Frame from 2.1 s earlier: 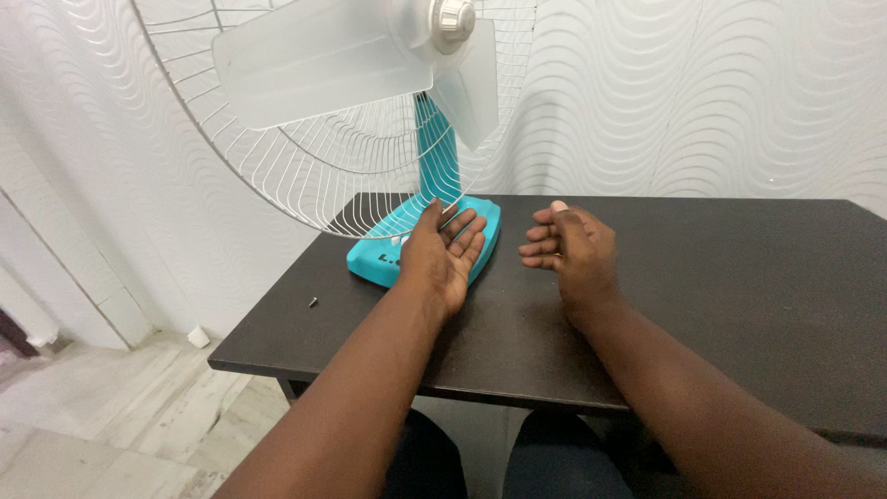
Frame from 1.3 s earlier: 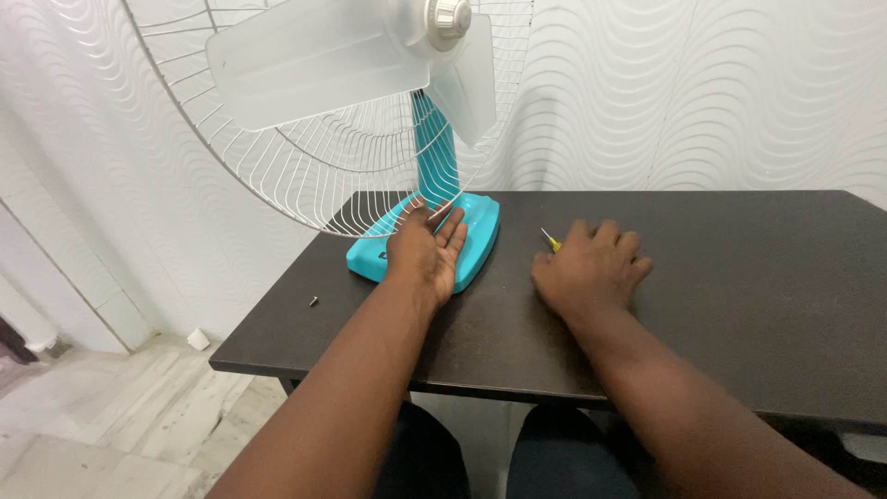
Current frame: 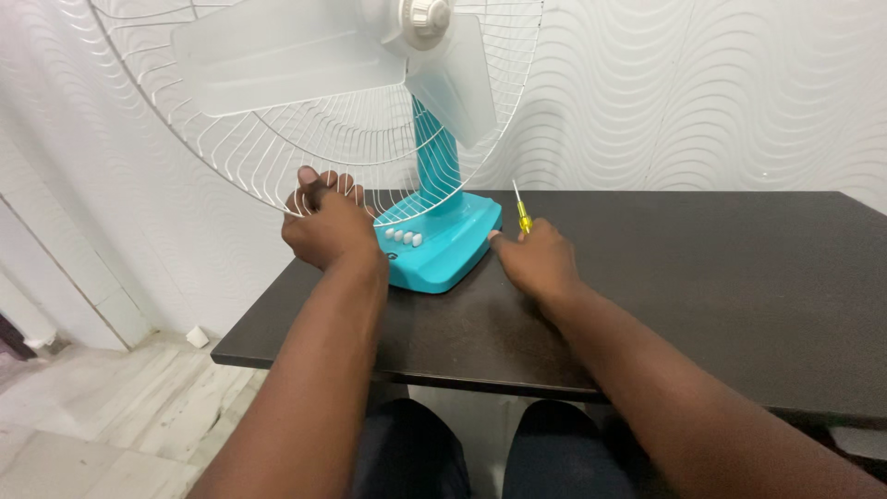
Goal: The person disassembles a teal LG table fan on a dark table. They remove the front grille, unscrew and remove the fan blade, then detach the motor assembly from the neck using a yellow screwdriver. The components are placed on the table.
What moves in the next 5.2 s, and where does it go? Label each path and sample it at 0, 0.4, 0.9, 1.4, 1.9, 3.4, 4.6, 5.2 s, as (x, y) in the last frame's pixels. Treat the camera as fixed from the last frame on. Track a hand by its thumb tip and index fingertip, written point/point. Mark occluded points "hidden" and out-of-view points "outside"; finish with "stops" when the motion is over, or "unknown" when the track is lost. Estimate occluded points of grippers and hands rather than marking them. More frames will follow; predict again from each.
teal table fan with white wire guard: (432, 128) (420, 122) (497, 105) (594, 100) (583, 113) (611, 135) (586, 149) (592, 148)
yellow screwdriver: (524, 219) (511, 220) (596, 191) (744, 141) (753, 133) (760, 96) (597, 179) (624, 192)
translucent three-wing fan blade: (394, 35) (361, 25) (389, 38) (440, 90) (440, 140) (495, 142) (491, 170) (494, 168)
white round blade cap nut: (428, 17) (433, 31) (439, 48) (444, 64) (439, 125) (493, 135) (486, 142) (485, 144)
left hand: (304, 166)/(333, 179) (279, 160)/(313, 165) (370, 165)/(393, 168) (504, 215)/(528, 217) (543, 251)/(556, 244) (519, 156)/(481, 107) (488, 195)/(468, 145) (490, 201)/(466, 149)
right hand: (493, 235)/(524, 245) (456, 218)/(482, 230) (527, 195)/(576, 202) (664, 164)/(729, 157) (682, 162)/(742, 149) (722, 142)/(790, 107) (589, 185)/(617, 176) (604, 190)/(627, 200)

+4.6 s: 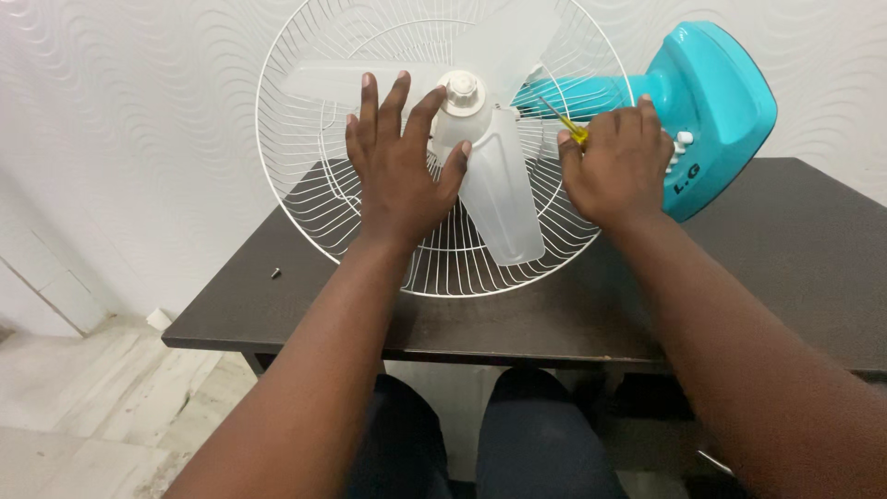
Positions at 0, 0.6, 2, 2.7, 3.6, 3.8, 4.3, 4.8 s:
yellow screwdriver: (577, 133) (605, 142) (560, 253) stops
translucent three-wing fan blade: (466, 125) (469, 121) (462, 127) (463, 131) (473, 134) (475, 132) (475, 130) (467, 159)
left hand: (464, 151)/(442, 95) (466, 157)/(440, 99) (462, 156)/(440, 104) (477, 106)/(433, 91) (481, 96)/(451, 78) (482, 96)/(454, 78) (478, 95)/(455, 73) (479, 81)/(436, 120)
right hand: (567, 141)/(596, 130) (584, 145)/(606, 156) (483, 114)/(508, 106) (482, 121)/(494, 98) (485, 122)/(483, 90) (489, 121)/(484, 87) (485, 125)/(488, 89) (483, 133)/(498, 121)

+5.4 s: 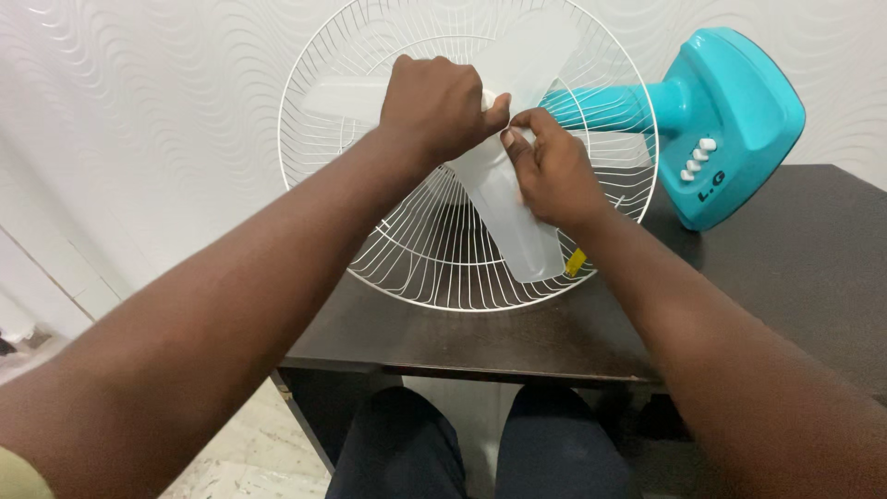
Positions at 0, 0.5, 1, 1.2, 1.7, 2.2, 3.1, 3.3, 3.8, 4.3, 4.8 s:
translucent three-wing fan blade: (481, 150) (481, 151) (480, 141) (479, 144) (459, 142) stops
white round blade cap nut: (488, 98) (484, 108) (477, 111) (477, 111) (467, 108) (468, 109) (469, 105) (472, 103) (466, 110) stops
left hand: (503, 100)/(454, 117) (495, 121)/(461, 97) (455, 139)/(440, 166) (457, 153)/(441, 161) (458, 164)/(440, 157) (457, 167)/(440, 160) (461, 169)/(442, 163) stops
right hand: (506, 135)/(510, 131) (505, 138)/(512, 132) (505, 136)/(516, 129) (497, 138)/(513, 137) (464, 119)/(478, 97) (456, 115)/(493, 110) (453, 103)/(498, 125) (455, 97)/(497, 126) (452, 116)/(492, 114) (459, 123)/(489, 104) (463, 140)/(486, 113)

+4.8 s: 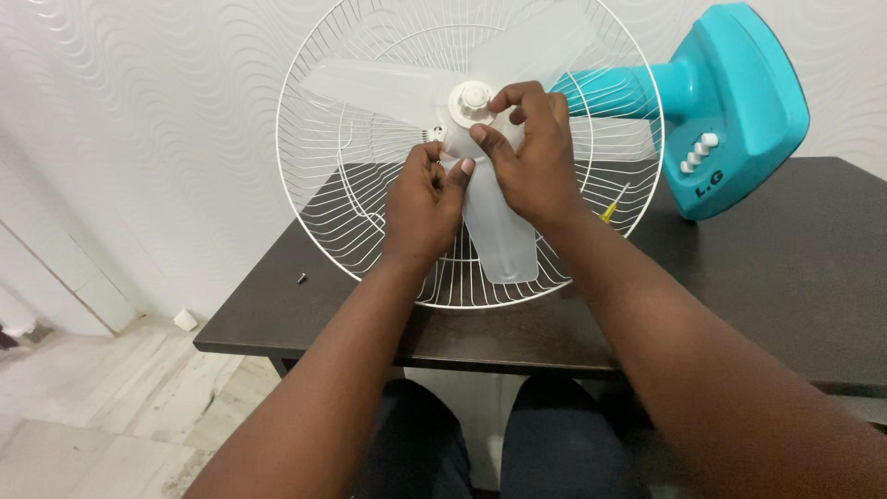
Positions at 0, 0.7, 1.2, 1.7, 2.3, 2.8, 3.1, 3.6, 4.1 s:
translucent three-wing fan blade: (463, 132) (471, 130) (471, 130) (463, 129) (475, 119) (480, 116) (483, 117) (494, 108) (494, 108)
white round blade cap nut: (471, 101) (474, 101) (474, 100) (472, 97) (515, 74) (564, 132) (573, 140) (617, 163) (611, 177)
left hand: (471, 164)/(450, 155) (471, 163)/(451, 154) (470, 164)/(452, 157) (468, 161)/(451, 154) (469, 159)/(447, 149) (452, 151)/(445, 139) (451, 149)/(440, 137) (451, 143)/(421, 111) (486, 152)/(477, 115)
right hand: (470, 130)/(494, 102) (474, 141)/(506, 96) (474, 143)/(508, 84) (475, 128)/(502, 83) (504, 86)/(532, 73) (554, 148)/(583, 111) (560, 156)/(573, 102) (602, 174)/(622, 150) (592, 187)/(610, 171)

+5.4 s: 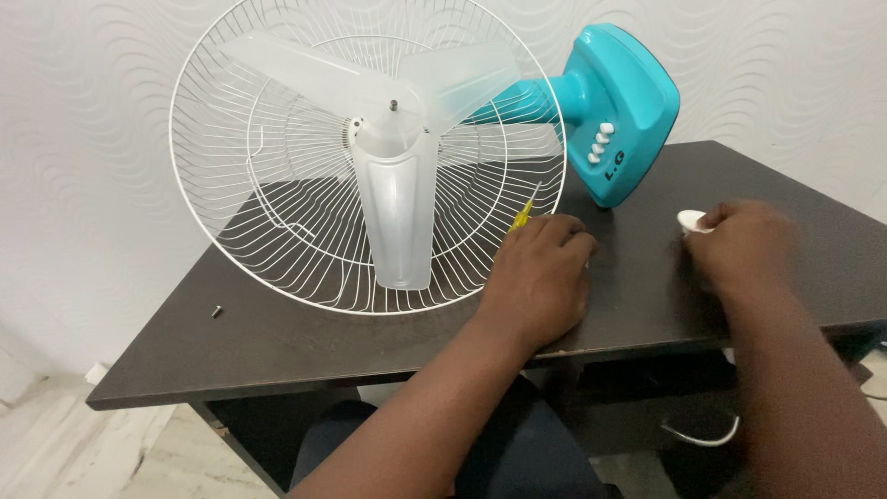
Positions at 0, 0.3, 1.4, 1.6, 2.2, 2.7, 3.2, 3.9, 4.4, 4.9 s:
translucent three-wing fan blade: (394, 121) (394, 121) (394, 121) (394, 121) (395, 119) (398, 119) (399, 118) (397, 114) (395, 112) (406, 90)
white round blade cap nut: (694, 222) (753, 210) (780, 221) stops
left hand: (580, 264)/(589, 247) (572, 266)/(582, 245) (574, 260)/(589, 238) (558, 235)/(571, 210) (388, 97)/(373, 130) (401, 104)/(400, 121) (397, 104)/(398, 118) (385, 135)/(379, 128) (393, 144)/(402, 144) (397, 135)/(419, 134)
right hand: (689, 240)/(708, 231) (742, 221)/(770, 222) (752, 225)/(829, 202) (721, 242)/(784, 220) (552, 207)/(564, 206) (440, 224)/(453, 234) (438, 243)/(456, 253) (442, 227)/(459, 239) (436, 233)/(458, 245) (445, 226)/(469, 250)

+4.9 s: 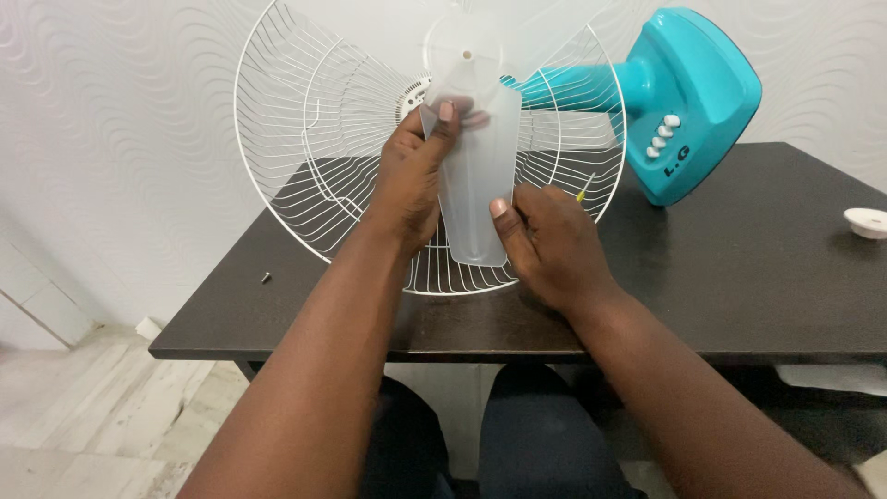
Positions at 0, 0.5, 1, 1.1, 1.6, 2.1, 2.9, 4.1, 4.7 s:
translucent three-wing fan blade: (467, 64) (558, 109) (674, 120) (720, 116) outside (849, 209) (840, 216) (856, 213) (856, 213)
white round blade cap nut: (866, 222) (866, 222) (866, 222) (866, 222) (866, 222) (866, 222) outside outside outside
left hand: (453, 110)/(474, 111) (531, 143)/(533, 135) (632, 163)/(641, 162) (652, 167)/(657, 165) (740, 238)/(741, 220) (719, 242)/(718, 239) (713, 240)/(709, 237) (785, 273)/(729, 239) (778, 272)/(730, 243)
right hand: (494, 205)/(515, 231) (559, 180)/(541, 172) (679, 170)/(662, 166) (719, 170)/(698, 166) outside (840, 223)/(829, 242) outside outside outside

